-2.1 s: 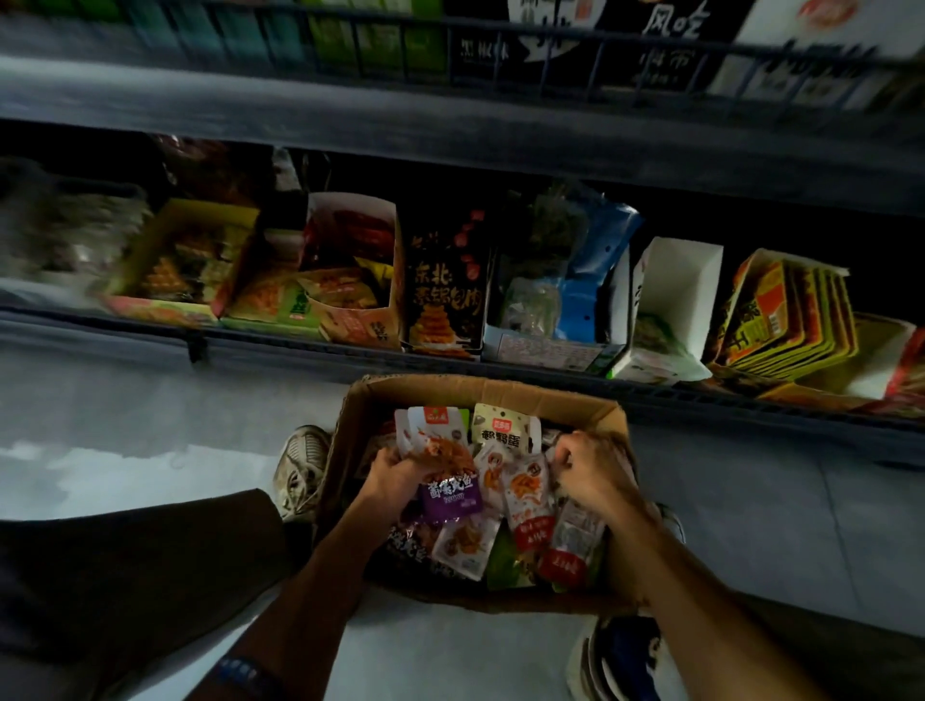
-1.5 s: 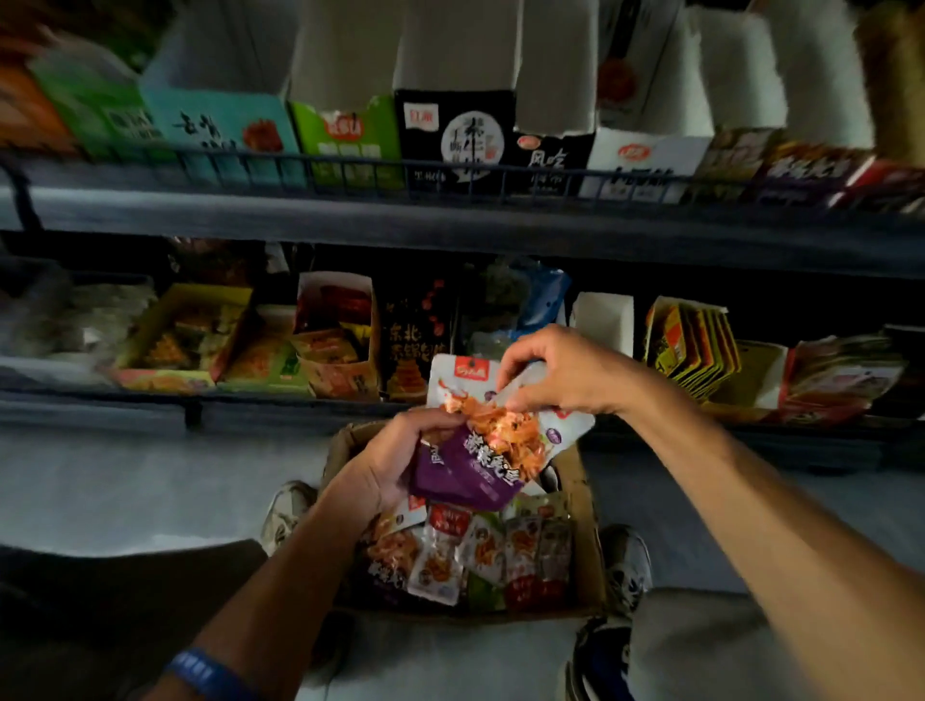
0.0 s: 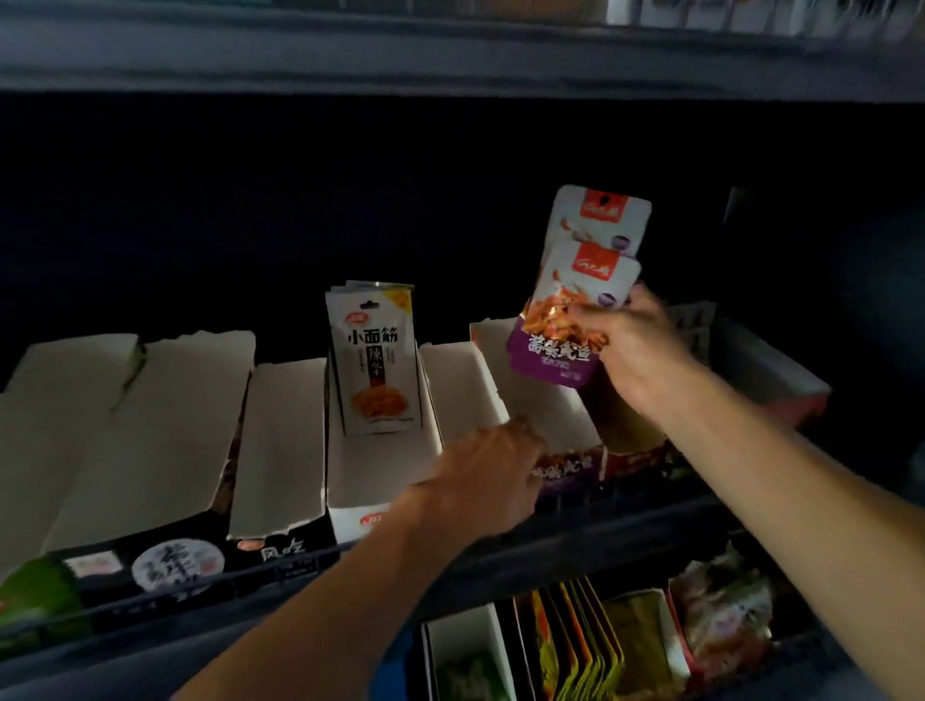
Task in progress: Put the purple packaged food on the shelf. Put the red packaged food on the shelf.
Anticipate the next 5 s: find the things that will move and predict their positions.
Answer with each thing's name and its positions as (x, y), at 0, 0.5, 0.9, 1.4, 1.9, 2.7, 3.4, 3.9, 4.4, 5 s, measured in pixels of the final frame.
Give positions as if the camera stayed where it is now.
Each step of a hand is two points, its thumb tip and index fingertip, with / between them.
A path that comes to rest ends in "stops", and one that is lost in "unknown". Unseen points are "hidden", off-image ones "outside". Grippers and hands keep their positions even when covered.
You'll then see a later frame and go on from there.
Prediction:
purple and white snack packets: (578, 289) (519, 361) (521, 379) (521, 379) hidden hidden hidden hidden hidden hidden
left hand: (544, 474)/(541, 442) (550, 481)/(551, 472) (544, 469)/(548, 444) outside/(312, 644) outside outside outside outside outside outside
right hand: (559, 322)/(574, 285) (520, 363)/(530, 294) (529, 353)/(544, 297) outside/(457, 616) outside outside outside outside outside outside

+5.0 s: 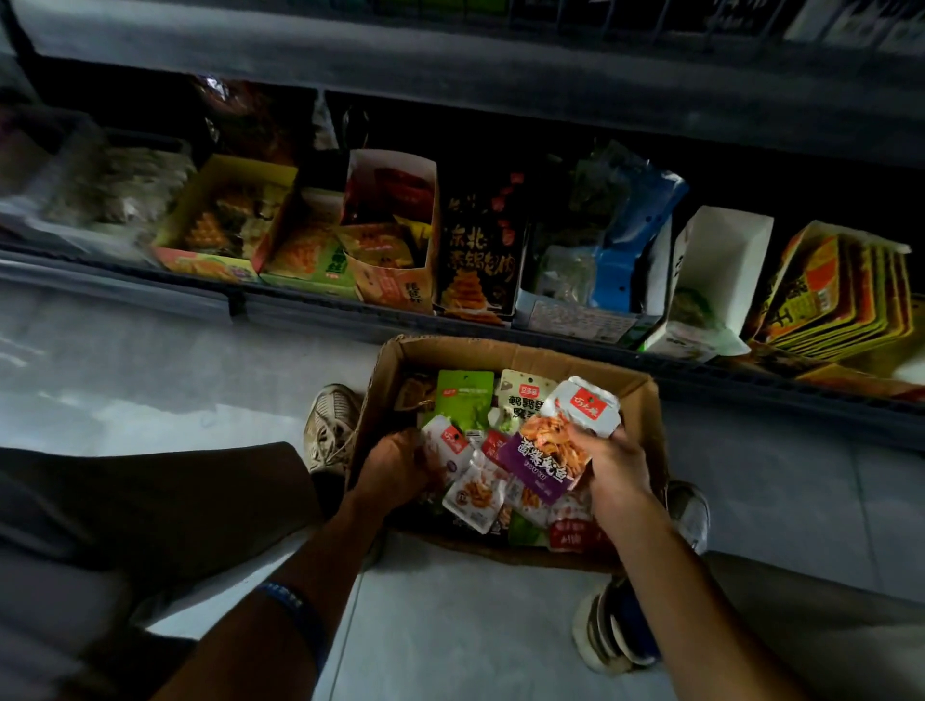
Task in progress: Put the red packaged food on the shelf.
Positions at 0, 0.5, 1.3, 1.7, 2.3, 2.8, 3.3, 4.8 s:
purple and white snack packets: (561, 437) (514, 429) (479, 431) (425, 399) hidden hidden (448, 444) (528, 359)
red and white snack packets: (480, 484) (480, 484) (529, 396) (442, 436) (466, 482) (482, 478) (513, 394) (654, 218)
left hand: (449, 473)/(431, 446) (521, 420)/(527, 417) (501, 400)/(505, 395) (452, 432)/(451, 417) (485, 474)/(486, 461) (482, 467)/(480, 454) (480, 385)/(491, 392) (633, 251)/(629, 234)
right hand: (560, 426)/(572, 419) (520, 402)/(516, 391) (533, 399)/(536, 384) (592, 471)/(619, 437) (556, 486)/(606, 468) (497, 489)/(517, 474) (549, 399)/(556, 380) (759, 228)/(737, 204)

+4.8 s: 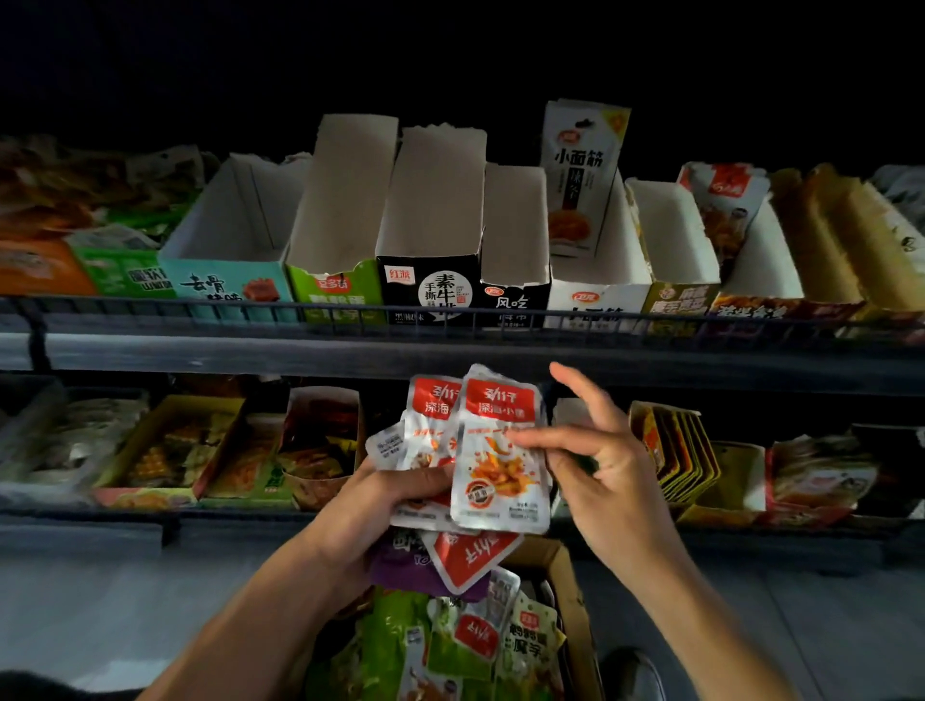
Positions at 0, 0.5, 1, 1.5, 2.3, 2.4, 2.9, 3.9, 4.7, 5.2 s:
purple and white snack packets: (409, 561) (391, 582) (370, 573) (404, 561) (400, 575) (405, 571) (423, 538) (709, 394) hidden hidden
red and white snack packets: (477, 451) (481, 469) (486, 481) (476, 449) (476, 474) (484, 470) (536, 446) (855, 300) (793, 187) (790, 185)
red and white snack packet: (470, 556) (464, 584) (432, 583) (460, 541) (466, 585) (474, 577) (479, 520) (768, 389) (795, 368) (795, 368)
left hand: (459, 479)/(469, 459) (466, 509)/(468, 480) (450, 494)/(454, 476) (453, 457)/(452, 450) (458, 433)/(491, 456) (461, 432)/(494, 457) (459, 417)/(484, 429) (820, 288)/(828, 316) (875, 322)/(844, 329) (877, 326)/(853, 323)
right hand: (536, 450)/(507, 448) (548, 456)/(567, 403) (523, 485)/(522, 472) (528, 459)/(522, 437) (476, 490)/(477, 466) (487, 485)/(485, 464) (532, 468)/(523, 442) (893, 269)/(868, 255) (801, 217)/(811, 174) (815, 176)/(827, 144)

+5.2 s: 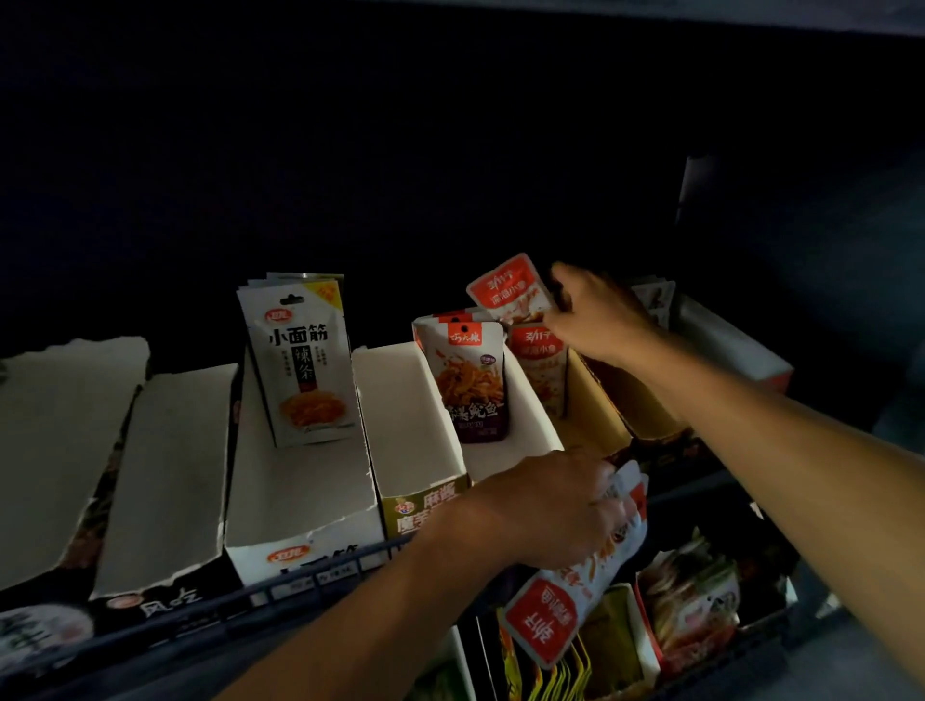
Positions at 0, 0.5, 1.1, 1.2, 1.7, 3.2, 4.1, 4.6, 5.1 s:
purple and white snack packets: hidden hidden hidden hidden hidden (365, 594) (465, 514) (422, 455) (417, 462)
red and white snack packets: (525, 321) (533, 337) (533, 345) (533, 345) (534, 350) (521, 341) stops
red and white snack packet: (575, 575) (576, 575) (577, 583) (575, 586) (574, 583) (541, 436) (589, 453) (527, 345) hidden
left hand: (637, 491)/(613, 496) (637, 491)/(610, 503) (636, 502)/(614, 505) (639, 506)/(617, 504) (632, 499)/(618, 505) (383, 552)/(373, 492) (477, 479)/(465, 437) (434, 430)/(423, 395) (436, 457)/(418, 411)
right hand: (540, 311)/(541, 278) (534, 324)/(542, 289) (557, 437)/(537, 396) (562, 441)/(537, 394) (530, 307)/(504, 290) (541, 482)/(542, 454) (590, 399)/(587, 409) (511, 341)/(523, 354) (515, 350)/(504, 363)

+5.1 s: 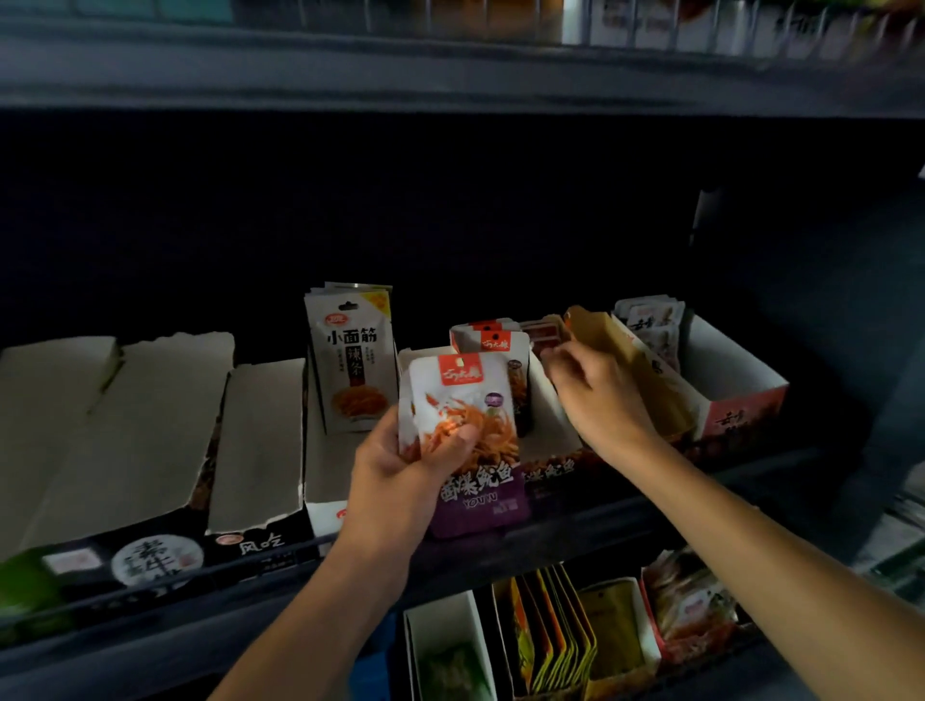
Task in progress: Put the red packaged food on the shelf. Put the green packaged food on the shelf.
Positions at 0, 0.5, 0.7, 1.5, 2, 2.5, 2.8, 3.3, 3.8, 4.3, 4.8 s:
purple and white snack packets: (467, 438) (480, 435) (486, 426) (514, 357) (498, 379) stops
left hand: (481, 436)/(465, 401) (494, 451)/(485, 399) (491, 441)/(476, 388) (505, 470)/(509, 458) (507, 470)/(512, 459) (489, 475)/(483, 402) (378, 644)/(322, 530) outside outside outside outside
right hand: (542, 356)/(532, 367) (491, 461)/(478, 430) (496, 447)/(484, 411) (529, 355)/(529, 328) (519, 376)/(531, 325) (544, 407)/(574, 337) (417, 647)/(478, 510) outside outside outside outside

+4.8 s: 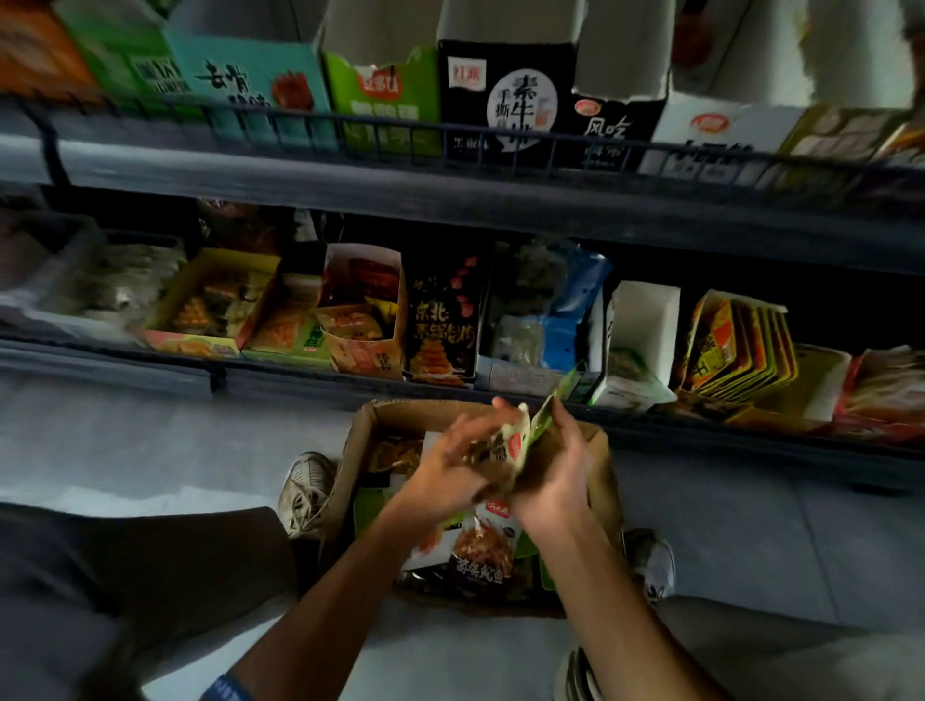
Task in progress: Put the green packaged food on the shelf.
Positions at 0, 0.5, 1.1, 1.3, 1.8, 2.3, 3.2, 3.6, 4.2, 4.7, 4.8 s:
green and cream snack packets: (528, 434) (515, 422) (428, 462) (396, 477) (414, 497) (410, 495) (446, 480) (440, 490) (460, 465) (484, 355) (478, 330)
left hand: (511, 465)/(517, 405) (490, 427)/(480, 415) (447, 452)/(432, 438) (418, 460)/(400, 451) (434, 477)/(421, 462) (429, 475)/(420, 461) (457, 457)/(462, 452) (455, 468)/(428, 463) (464, 442)/(465, 429) (463, 320)/(456, 309) (472, 288)/(435, 255)
right hand: (550, 399)/(498, 401) (581, 383)/(536, 376) (499, 452)/(492, 448) (534, 491)/(538, 482) (509, 491)/(509, 478) (497, 488)/(518, 475) (470, 481)/(459, 474) (531, 538)/(572, 505) (500, 446)/(523, 417) (491, 373)/(518, 326) (480, 333)/(519, 273)

